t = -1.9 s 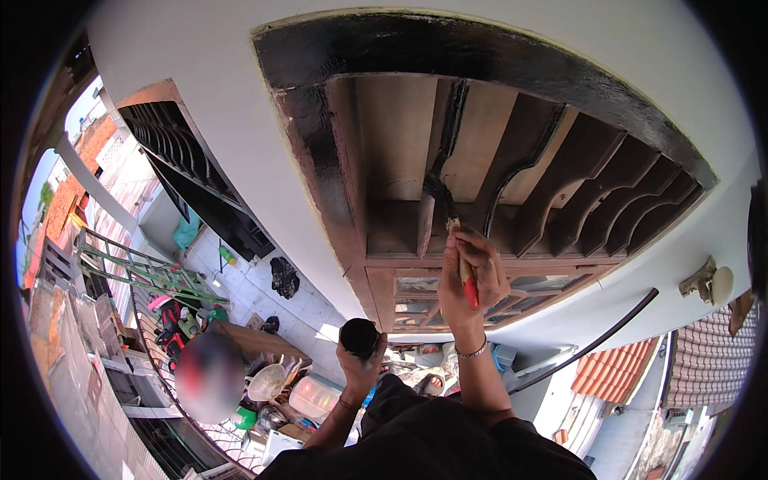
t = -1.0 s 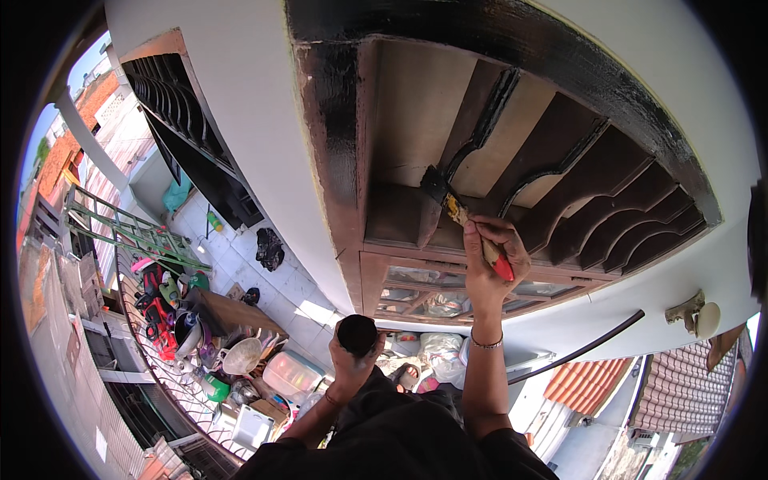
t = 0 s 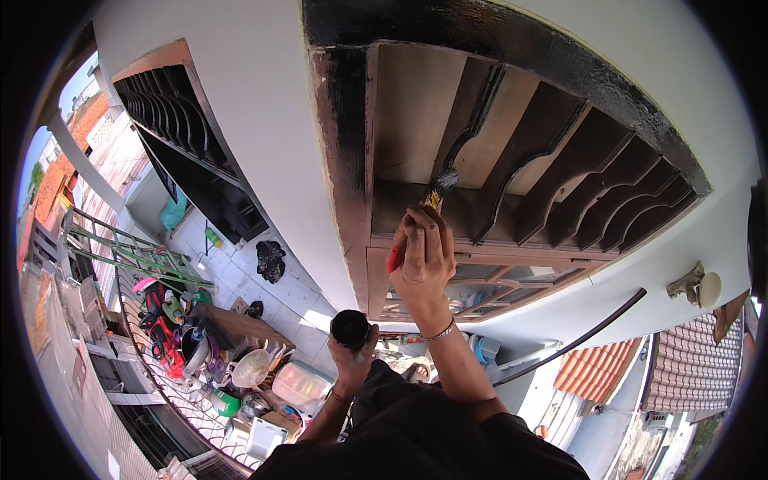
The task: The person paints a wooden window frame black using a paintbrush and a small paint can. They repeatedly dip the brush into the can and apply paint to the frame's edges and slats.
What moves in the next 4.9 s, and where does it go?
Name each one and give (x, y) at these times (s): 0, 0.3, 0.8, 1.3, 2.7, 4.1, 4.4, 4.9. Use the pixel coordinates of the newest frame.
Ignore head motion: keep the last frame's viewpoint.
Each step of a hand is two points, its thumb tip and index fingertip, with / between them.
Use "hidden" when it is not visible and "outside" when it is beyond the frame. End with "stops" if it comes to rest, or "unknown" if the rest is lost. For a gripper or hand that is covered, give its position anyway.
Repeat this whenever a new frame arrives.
paintbrush with red-tipped handle: (424, 216) (416, 220) (487, 224) (462, 232) (479, 245) (472, 225) (503, 235) (420, 234)
small can of black paint: (350, 330) (351, 326) (356, 329) (369, 328) (355, 334) stops
left hand: (373, 327)/(363, 319) (373, 324)/(365, 316) (382, 327)/(366, 322) (392, 327)/(376, 318) (383, 333)/(370, 322) stops
right hand: (408, 224)/(407, 225) (398, 244)/(401, 236) (477, 230)/(486, 226) (460, 240)/(463, 231) (479, 236)/(485, 235) (477, 219)/(476, 219) (500, 224)/(501, 223) (407, 255)/(408, 232)

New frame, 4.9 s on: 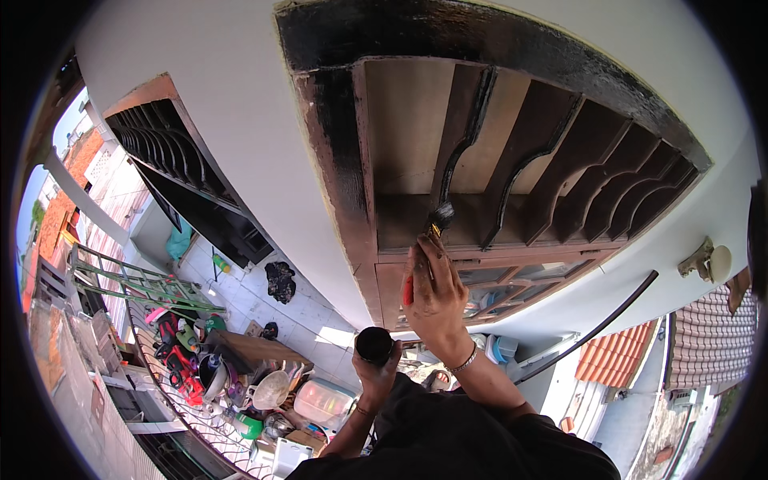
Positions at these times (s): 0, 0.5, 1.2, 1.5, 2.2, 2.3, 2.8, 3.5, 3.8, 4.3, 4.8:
paintbrush with red-tipped handle: (427, 246) (448, 265) (473, 273) (464, 277) (449, 264) (450, 267) (440, 257) (434, 244) (439, 239) (444, 274) (473, 261)
small can of black paint: (374, 347) (371, 342) (392, 343) (394, 344) (399, 343) (397, 341) (397, 341) (396, 343) (397, 343) (398, 341) (391, 341)
left hand: (398, 344)/(386, 335) (397, 340)/(385, 330) (416, 343)/(393, 329) stops
right hand: (416, 269)/(415, 246) (450, 284)/(445, 269) (470, 279)/(474, 273) (463, 279)/(466, 274) (451, 259)/(451, 260) (450, 261)/(450, 261) (434, 249)/(435, 246) (430, 247)/(432, 235) (434, 242)/(435, 233) (439, 275)/(439, 270) (462, 263)/(467, 255)

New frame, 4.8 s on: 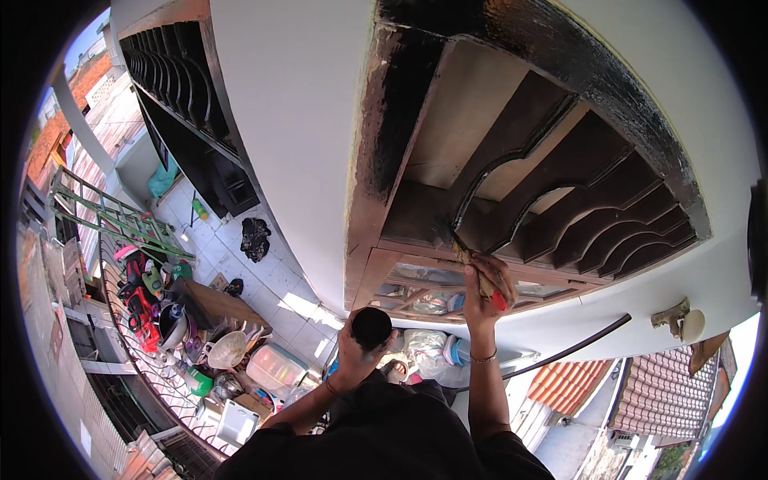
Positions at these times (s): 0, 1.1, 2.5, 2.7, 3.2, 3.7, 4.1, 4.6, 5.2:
paintbrush with red-tipped handle: (475, 268) (489, 280) (397, 277) (433, 293) (452, 280) (454, 285) (467, 285) (454, 288) (452, 287)
small can of black paint: (371, 329) (347, 339) (322, 322) (322, 326) (340, 330) (350, 332) (355, 331) (360, 333) (364, 332)
left hand: (397, 334)/(375, 314) (378, 338)/(357, 326) (347, 324)/(335, 313) (350, 325)/(337, 314) (363, 328)/(352, 319) (376, 331)/(357, 322) (379, 332)/(365, 323) (385, 335)/(366, 323) (388, 334)/(368, 321)
right hand: (463, 267)/(470, 260) (482, 284)/(487, 276) (384, 291)/(388, 285) (414, 304)/(424, 300) (446, 293)/(450, 287) (456, 295)/(460, 288) (460, 294)/(464, 289) (456, 295)/(458, 288) (458, 295)/(458, 287)

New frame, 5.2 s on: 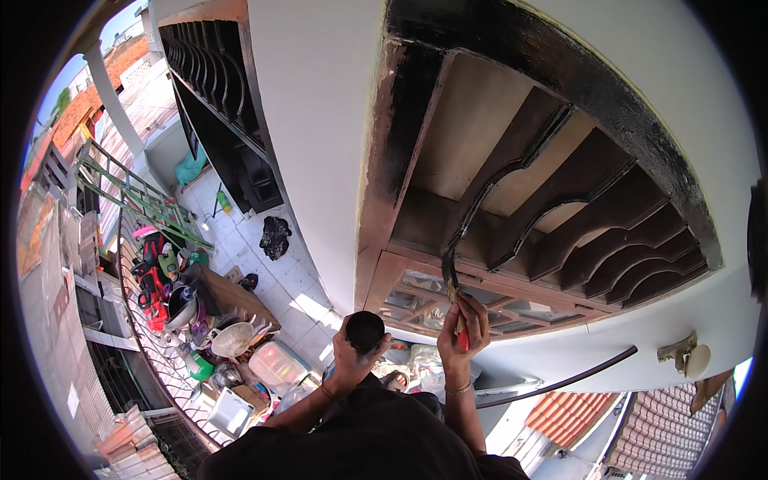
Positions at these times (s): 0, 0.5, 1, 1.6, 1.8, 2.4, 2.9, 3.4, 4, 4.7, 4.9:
paintbrush with red-tipped handle: (455, 296) (458, 296) (452, 302) (449, 304) (451, 304) (468, 292) (460, 295) (481, 301) (439, 297) (440, 304) (442, 291)
small can of black paint: (365, 332) (366, 332) (365, 330) (366, 330) (366, 330) (366, 328) (367, 327) (371, 329) (352, 323) (339, 324) (341, 324)
left hand: (389, 337)/(370, 322) (391, 338)/(372, 322) (389, 336)/(370, 320) (389, 336)/(371, 319) (390, 336)/(372, 318) (388, 336)/(369, 316) (388, 336)/(370, 313) (392, 339)/(374, 316) (377, 328)/(362, 315) (366, 328)/(355, 317) (368, 330)/(359, 318)
right hand: (460, 304)/(460, 297) (457, 305)/(460, 298) (453, 308)/(455, 302) (451, 308)/(453, 300) (456, 307)/(458, 299) (460, 302)/(462, 299) (460, 304)/(461, 300) (480, 310)/(483, 305) (444, 309)/(446, 305) (445, 313)/(447, 315) (443, 303)/(446, 307)

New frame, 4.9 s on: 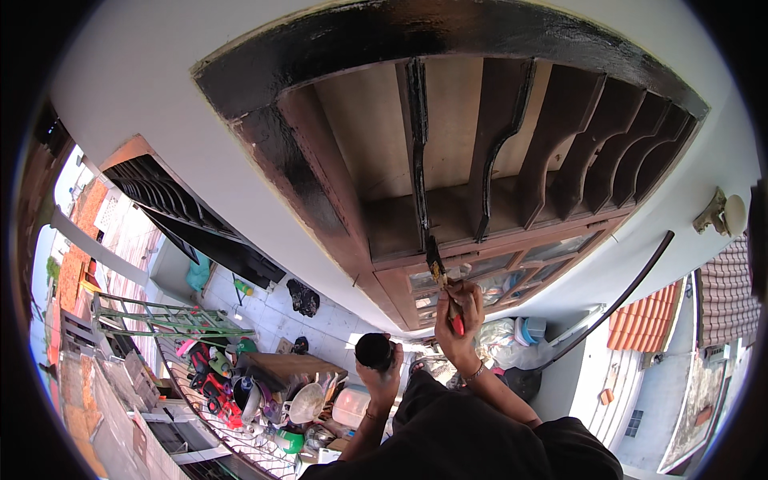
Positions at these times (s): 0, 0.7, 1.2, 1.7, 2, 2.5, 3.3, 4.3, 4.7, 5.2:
paintbrush with red-tipped handle: (444, 283) (453, 290) (458, 265) (444, 280) (479, 301) (578, 300) (592, 303) (598, 304) (562, 317) (572, 296)
small can of black paint: (374, 353) (377, 352) (391, 349) (401, 345) (400, 347) (486, 336) (509, 337) (510, 312) (512, 309) (506, 313)
left hand: (401, 347)/(388, 340) (399, 346)/(388, 339) (415, 344)/(392, 339) (421, 341)/(397, 333) (424, 341)/(400, 334) (508, 342)/(487, 324) (530, 342)/(512, 324) (521, 318)/(505, 298) (526, 319)/(507, 298) (518, 327)/(503, 299)
right hand: (451, 294)/(455, 296) (452, 299)/(457, 296) (463, 279)/(462, 276) (446, 292)/(440, 287) (485, 305)/(485, 301) (594, 303)/(585, 302) (605, 314)/(596, 310) (611, 320)/(606, 309) (572, 335)/(575, 332) (604, 285)/(589, 278)

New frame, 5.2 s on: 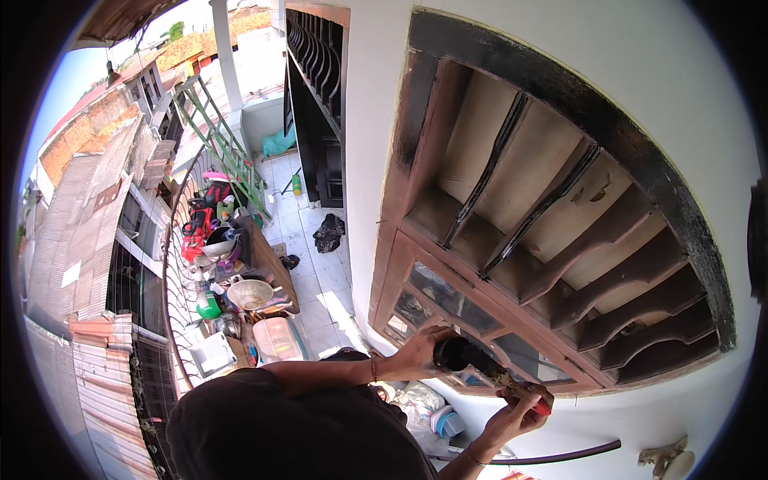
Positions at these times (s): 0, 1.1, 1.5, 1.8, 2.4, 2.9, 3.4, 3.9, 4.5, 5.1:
paintbrush with red-tipped handle: (508, 383) (507, 363) (488, 352) (495, 361) (471, 333) (454, 305) (465, 306) (461, 304) (455, 264) (423, 216)
small can of black paint: (451, 353) (461, 353) (451, 358) (451, 359) (439, 338) (426, 321) (416, 302) (409, 287) (383, 261) (352, 264)
left hand: (449, 373)/(459, 341) (454, 366)/(471, 344) (443, 373)/(470, 351) (440, 379)/(470, 350) (438, 354)/(460, 326) (425, 336)/(440, 305) (416, 321)/(427, 289) (408, 308)/(416, 273) (395, 275)/(390, 257) (364, 273)/(358, 260)
right hand: (538, 396)/(532, 386) (505, 357)/(512, 358) (477, 352)/(490, 348) (478, 353)/(494, 350) (459, 326)/(472, 322) (442, 300)/(451, 297) (480, 297)/(484, 299) (480, 302)/(489, 303) (471, 274)/(474, 266) (421, 223)/(425, 212)

